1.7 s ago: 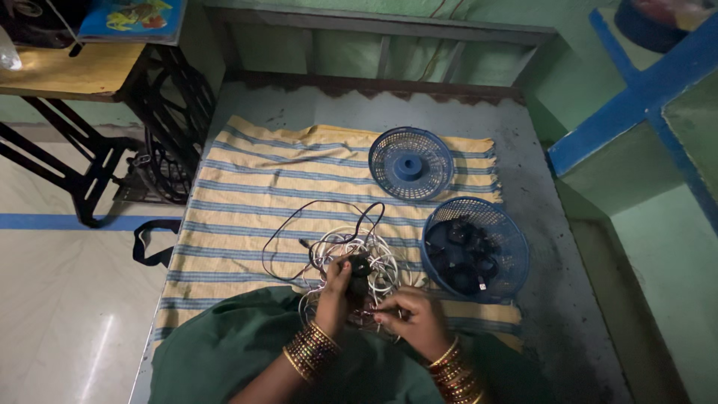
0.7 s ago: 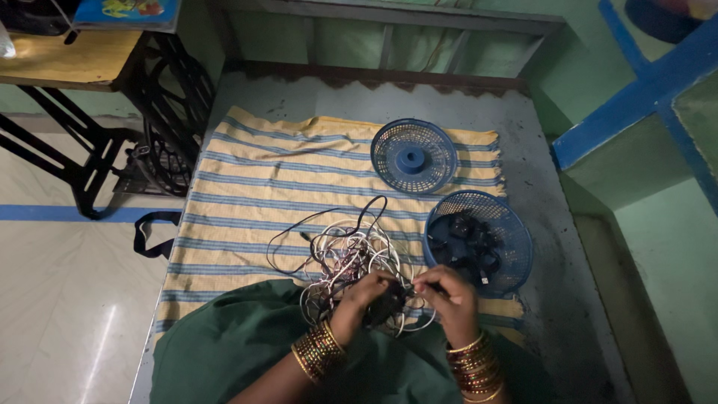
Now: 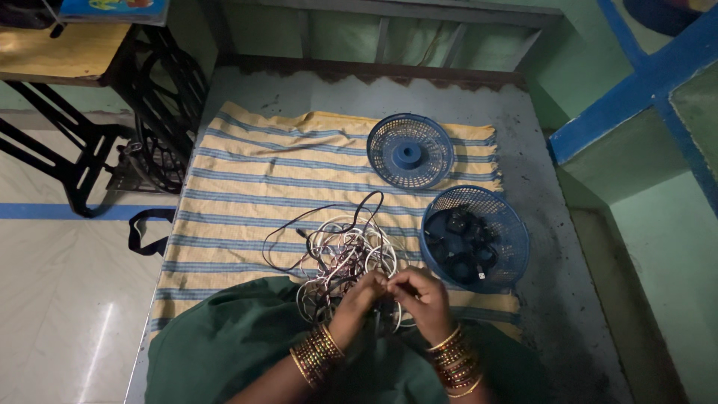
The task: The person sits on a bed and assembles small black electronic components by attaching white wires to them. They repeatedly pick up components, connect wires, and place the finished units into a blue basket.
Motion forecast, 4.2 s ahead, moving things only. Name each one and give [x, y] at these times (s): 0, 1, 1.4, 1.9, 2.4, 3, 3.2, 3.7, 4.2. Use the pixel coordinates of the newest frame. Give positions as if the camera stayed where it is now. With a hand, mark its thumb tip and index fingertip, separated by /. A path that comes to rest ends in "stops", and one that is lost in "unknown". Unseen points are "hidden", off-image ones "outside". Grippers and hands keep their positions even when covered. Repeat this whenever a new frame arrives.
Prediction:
black charger adapter with cord: [384, 303] [364, 286] [349, 271] [362, 266] [396, 278] [391, 294] [383, 279] [368, 263] [369, 259]
left hand: [378, 287]/[387, 287] [355, 266]/[362, 261] [327, 254]/[345, 246] [336, 252]/[354, 245] [389, 303]/[384, 262] [386, 316]/[389, 272] [381, 299]/[375, 262] [365, 277]/[355, 247] [367, 273]/[358, 244]
right hand: [389, 288]/[390, 287] [376, 293]/[377, 287] [375, 293]/[371, 282] [384, 290]/[387, 279] [424, 275]/[422, 265] [412, 283]/[406, 275] [399, 287]/[397, 273] [376, 292]/[368, 285] [376, 288]/[368, 293]

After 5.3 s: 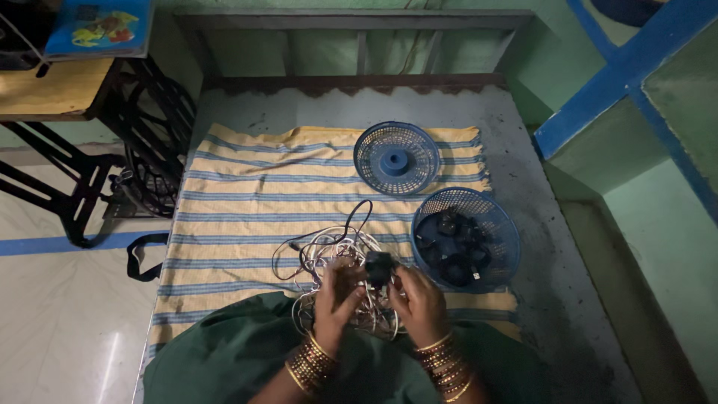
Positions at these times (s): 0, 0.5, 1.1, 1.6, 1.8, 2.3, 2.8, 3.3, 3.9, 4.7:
black charger adapter with cord: [378, 268] [372, 277] [357, 273] [354, 273] [356, 272] [362, 281] [371, 286] [370, 276] [367, 279] [360, 282]
left hand: [364, 289]/[356, 260] [362, 283]/[358, 271] [351, 276]/[350, 263] [340, 274]/[343, 262] [339, 273]/[347, 266] [339, 276]/[355, 284] [340, 276]/[359, 281] [371, 287]/[365, 290] [379, 291]/[353, 287] [349, 274]/[356, 281]
right hand: [392, 285]/[397, 264] [386, 289]/[387, 286] [370, 300]/[371, 296] [371, 297]/[372, 303] [373, 297]/[376, 297] [369, 300]/[377, 281] [373, 303]/[374, 282] [379, 288]/[379, 288] [378, 288]/[378, 292] [372, 292]/[375, 297]

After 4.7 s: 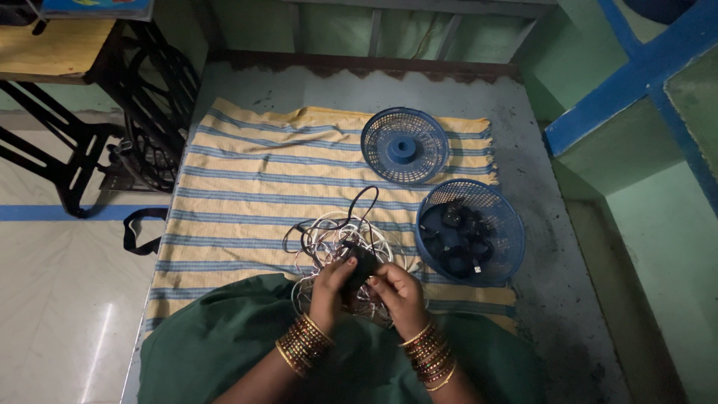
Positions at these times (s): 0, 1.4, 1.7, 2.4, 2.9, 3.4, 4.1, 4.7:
black charger adapter with cord: [360, 268] [362, 278] [365, 281] [366, 255] [367, 258] [368, 261] stops
left hand: [350, 260]/[356, 267] [346, 254]/[370, 291] [349, 256]/[370, 299] [368, 262]/[359, 251] [349, 248]/[361, 260] [350, 251]/[362, 267] stops
right hand: [373, 279]/[375, 284] [378, 287]/[373, 259] [378, 294]/[369, 262] [381, 267]/[378, 258] [382, 268]/[382, 264] [386, 272]/[387, 276] [392, 278]/[390, 281] [383, 278]/[390, 280]

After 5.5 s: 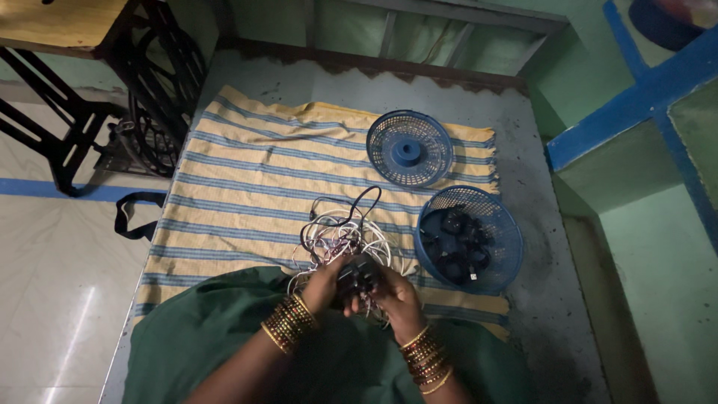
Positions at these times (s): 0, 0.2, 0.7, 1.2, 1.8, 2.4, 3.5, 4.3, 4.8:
left hand: [343, 253]/[365, 261] [344, 259]/[360, 263] [370, 269]/[363, 260] [355, 261]/[356, 274] [343, 261]/[346, 257] [343, 253]/[366, 278] [351, 259]/[362, 285] [364, 268]/[363, 289] [357, 262]/[364, 286]
right hand: [369, 290]/[362, 272] [374, 279]/[371, 273] [379, 275]/[381, 274] [375, 278]/[380, 282] [372, 282]/[373, 283] [374, 290]/[372, 268] [379, 278]/[381, 271] stops

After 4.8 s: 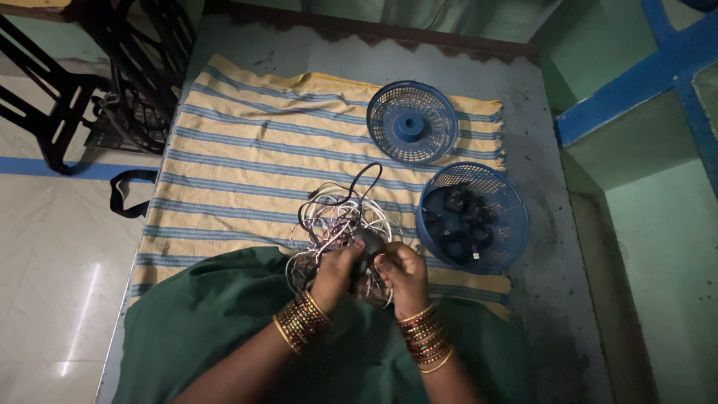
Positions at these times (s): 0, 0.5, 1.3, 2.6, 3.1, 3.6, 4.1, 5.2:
black charger adapter with cord: [369, 246] [376, 233] [384, 234] [352, 218] [368, 237] [381, 243] [376, 240] [369, 245]
left hand: [358, 243]/[365, 266] [356, 246]/[360, 255] [359, 258]/[361, 240] [340, 227]/[343, 204] [357, 246]/[363, 221] [364, 249]/[373, 227] [357, 245]/[369, 221] [351, 238]/[357, 229]
right hand: [377, 257]/[379, 254] [368, 259]/[369, 255] [386, 250]/[380, 261] [389, 259]/[379, 275] [429, 240]/[421, 241] [397, 258]/[390, 232] [370, 271]/[373, 272] [368, 260]/[365, 258]

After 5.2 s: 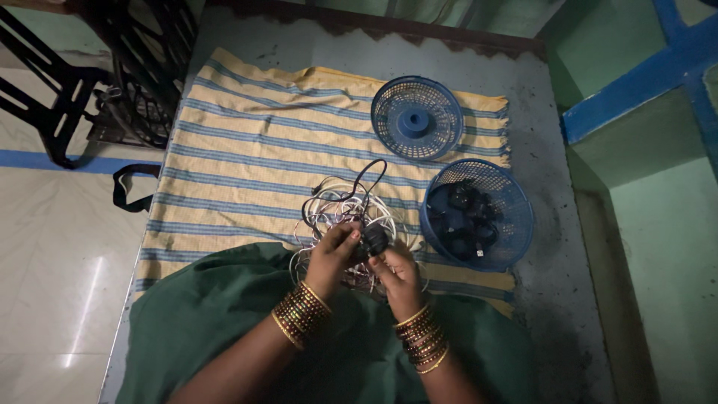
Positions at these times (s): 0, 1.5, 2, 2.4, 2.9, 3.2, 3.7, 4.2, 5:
black charger adapter with cord: [372, 241] [362, 244] [357, 237] [362, 257] [361, 263] [374, 248] [367, 247] [371, 258] [359, 310]
left hand: [354, 234]/[360, 226] [364, 234]/[360, 223] [366, 241]/[354, 218] [351, 243]/[363, 237] [349, 242]/[362, 239] [363, 239]/[368, 242] [358, 233]/[361, 251] [362, 242]/[363, 260] [355, 299]/[371, 307]
right hand: [371, 256]/[368, 255] [376, 257]/[369, 250] [381, 262]/[378, 261] [373, 268]/[378, 253] [370, 277]/[361, 242] [377, 260]/[376, 241] [374, 258]/[374, 243] [377, 271]/[380, 255] [368, 327]/[361, 291]

